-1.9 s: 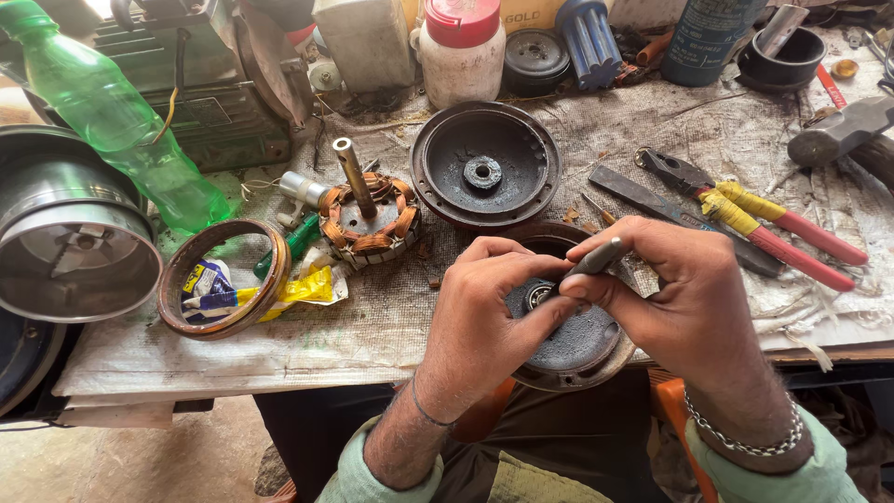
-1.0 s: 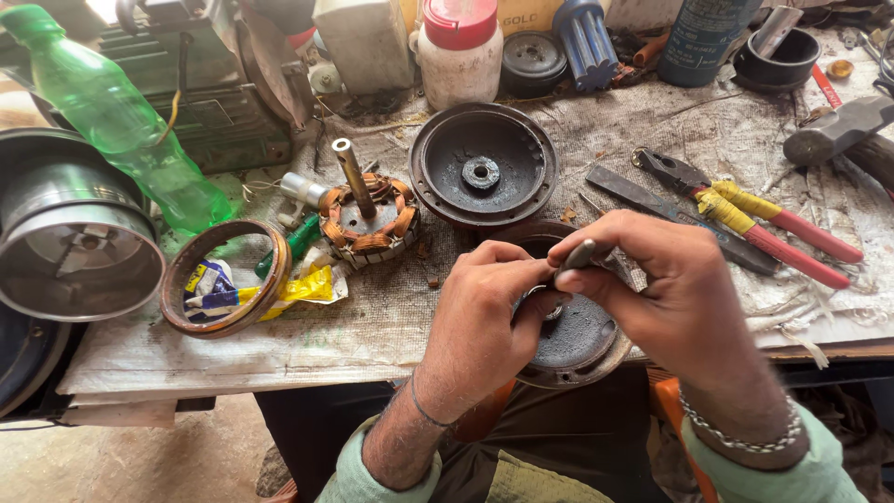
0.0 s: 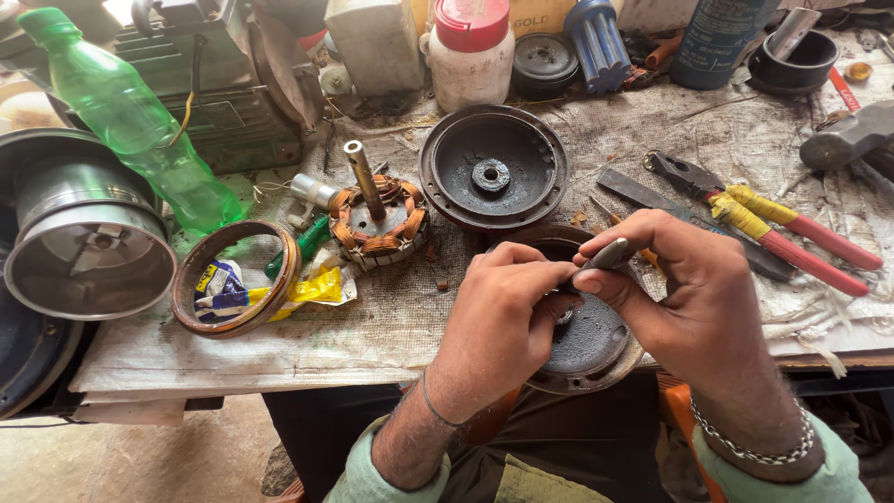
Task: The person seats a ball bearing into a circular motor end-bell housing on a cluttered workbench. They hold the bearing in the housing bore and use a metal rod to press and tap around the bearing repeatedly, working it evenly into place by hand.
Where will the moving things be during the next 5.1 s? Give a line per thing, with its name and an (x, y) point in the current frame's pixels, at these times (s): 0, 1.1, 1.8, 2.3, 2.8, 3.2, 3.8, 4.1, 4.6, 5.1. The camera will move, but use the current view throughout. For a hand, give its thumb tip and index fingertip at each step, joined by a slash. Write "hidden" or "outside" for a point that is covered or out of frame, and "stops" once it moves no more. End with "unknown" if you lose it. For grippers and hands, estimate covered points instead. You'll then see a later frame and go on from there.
left hand: (562, 308)/(579, 273) (573, 302)/(578, 271) (575, 309)/(582, 274) (580, 301)/(573, 268) (579, 301)/(575, 260) (563, 299)/(573, 270) (577, 306)/(570, 267) (577, 309)/(573, 275) (583, 308)/(567, 283) (578, 302)/(569, 269)
right hand: (584, 277)/(595, 257) (589, 281)/(582, 252) (599, 287)/(577, 263) (579, 282)/(604, 260) (600, 268)/(583, 241) (580, 295)/(579, 247) (605, 276)/(573, 247) (599, 283)/(562, 258) (590, 284)/(581, 258) (596, 274)/(577, 224)

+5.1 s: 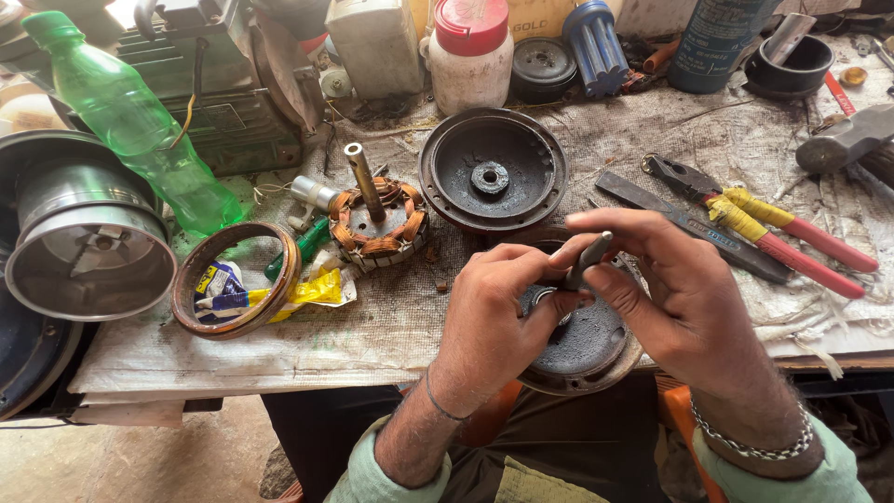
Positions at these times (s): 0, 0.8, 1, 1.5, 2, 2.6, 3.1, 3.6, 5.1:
right hand: (594, 276)/(575, 227) (588, 279)/(579, 251) (616, 284)/(634, 237) (570, 343)/(531, 261) (614, 362)/(572, 280) (619, 386)/(567, 296) (635, 377)/(582, 284) (629, 377)/(579, 290) (627, 378)/(586, 285)

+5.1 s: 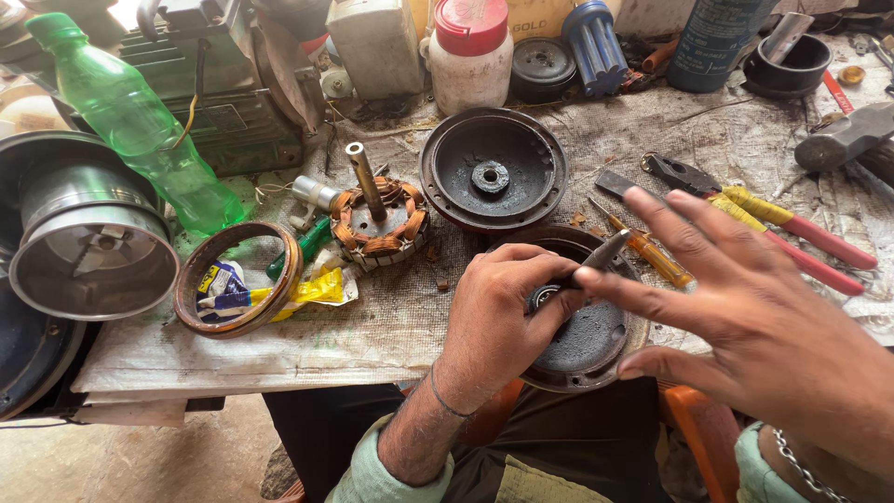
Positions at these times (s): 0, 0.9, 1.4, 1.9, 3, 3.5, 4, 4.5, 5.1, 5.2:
dark metal rod: (598, 258) (588, 254) (594, 260) (597, 265) (583, 250) (577, 249) (572, 248) (574, 249) (583, 254) (586, 252)
right hand: (628, 376)/(587, 284) (581, 287)/(582, 248) (582, 294)/(573, 270) (586, 290)/(585, 271) (593, 261)/(591, 257) (615, 263)/(594, 200) (653, 217)/(608, 176) (631, 244)/(635, 206) (559, 286)/(567, 249) (570, 282)/(567, 252)

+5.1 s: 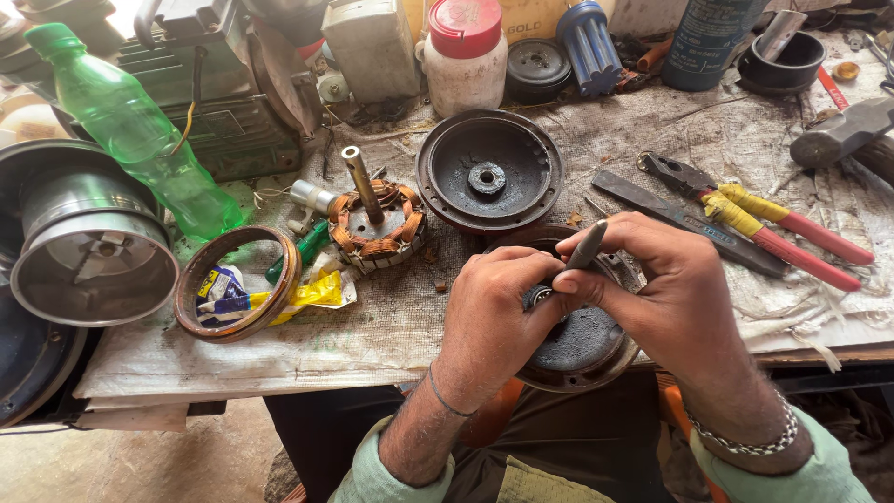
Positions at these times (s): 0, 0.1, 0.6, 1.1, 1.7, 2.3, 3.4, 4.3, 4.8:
left hand: (580, 299)/(566, 273) (581, 302)/(567, 274) (582, 298)/(562, 264) (573, 293)/(555, 273) (590, 297)/(573, 282) (597, 303)/(582, 251) (576, 299)/(580, 265) (578, 306)/(568, 261) (580, 309)/(580, 261)
right hand: (558, 285)/(565, 248) (569, 281)/(566, 252) (581, 270)/(567, 245) (559, 277)/(587, 193) (606, 252)/(590, 221) (620, 261)/(607, 237) (598, 274)/(598, 250) (567, 276)/(589, 255) (585, 277)/(585, 246)

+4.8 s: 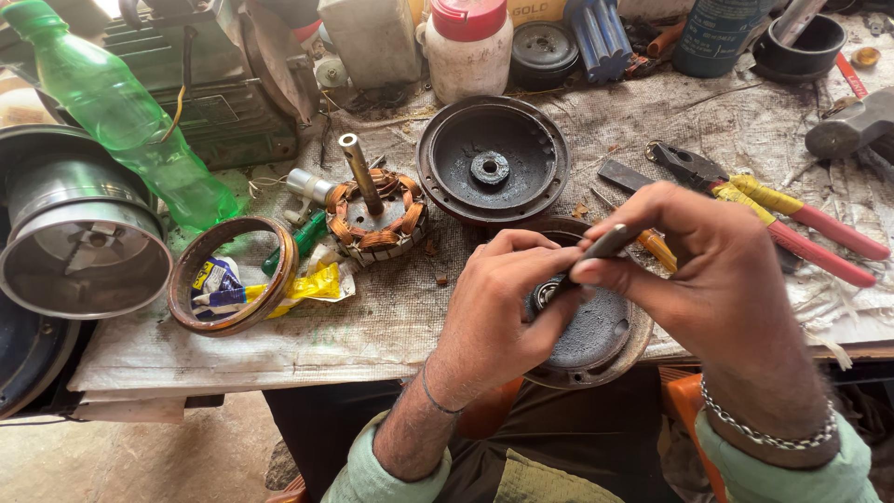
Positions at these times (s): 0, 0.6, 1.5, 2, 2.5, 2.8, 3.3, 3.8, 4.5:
left hand: (584, 303)/(584, 255) (592, 308)/(571, 242) (596, 311)/(575, 227) (586, 305)/(569, 260) (573, 294)/(576, 264) (598, 315)/(581, 242) (588, 305)/(570, 258) (568, 296)/(570, 261) (567, 297)/(563, 263)
right hand: (589, 271)/(590, 239) (598, 269)/(585, 249) (595, 269)/(587, 250) (580, 277)/(594, 257) (602, 271)/(579, 225) (583, 269)/(599, 244) (579, 275)/(592, 254) (588, 270)/(578, 233) (561, 282)/(591, 256)

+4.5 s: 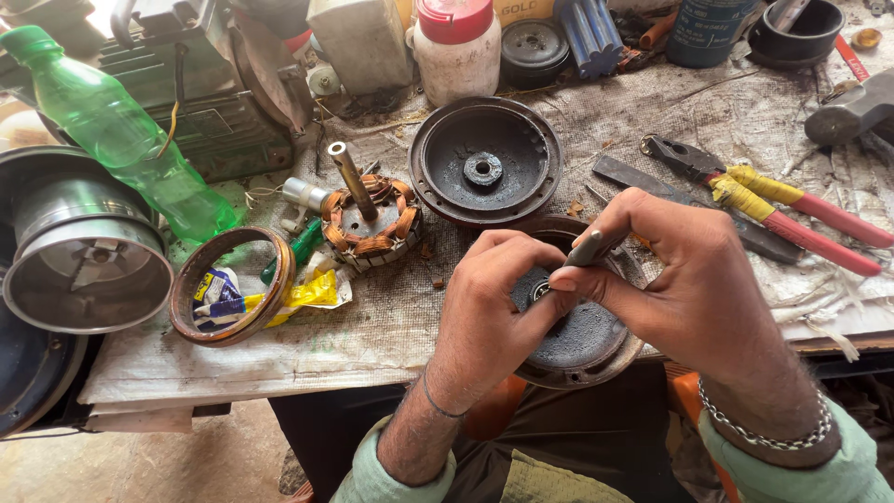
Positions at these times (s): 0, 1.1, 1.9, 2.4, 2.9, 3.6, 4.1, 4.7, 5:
left hand: (567, 295)/(561, 261) (560, 293)/(559, 269) (570, 310)/(583, 257) (567, 290)/(571, 253) (570, 303)/(578, 256) (558, 304)/(571, 253) (566, 291)/(570, 248) (567, 289)/(572, 256) (568, 286)/(573, 256)
right hand: (559, 281)/(588, 253) (558, 287)/(595, 257) (597, 278)/(592, 251) (576, 279)/(561, 240) (587, 280)/(602, 255) (576, 276)/(590, 247) (569, 277)/(559, 230) (559, 285)/(595, 255) (583, 273)/(593, 235)

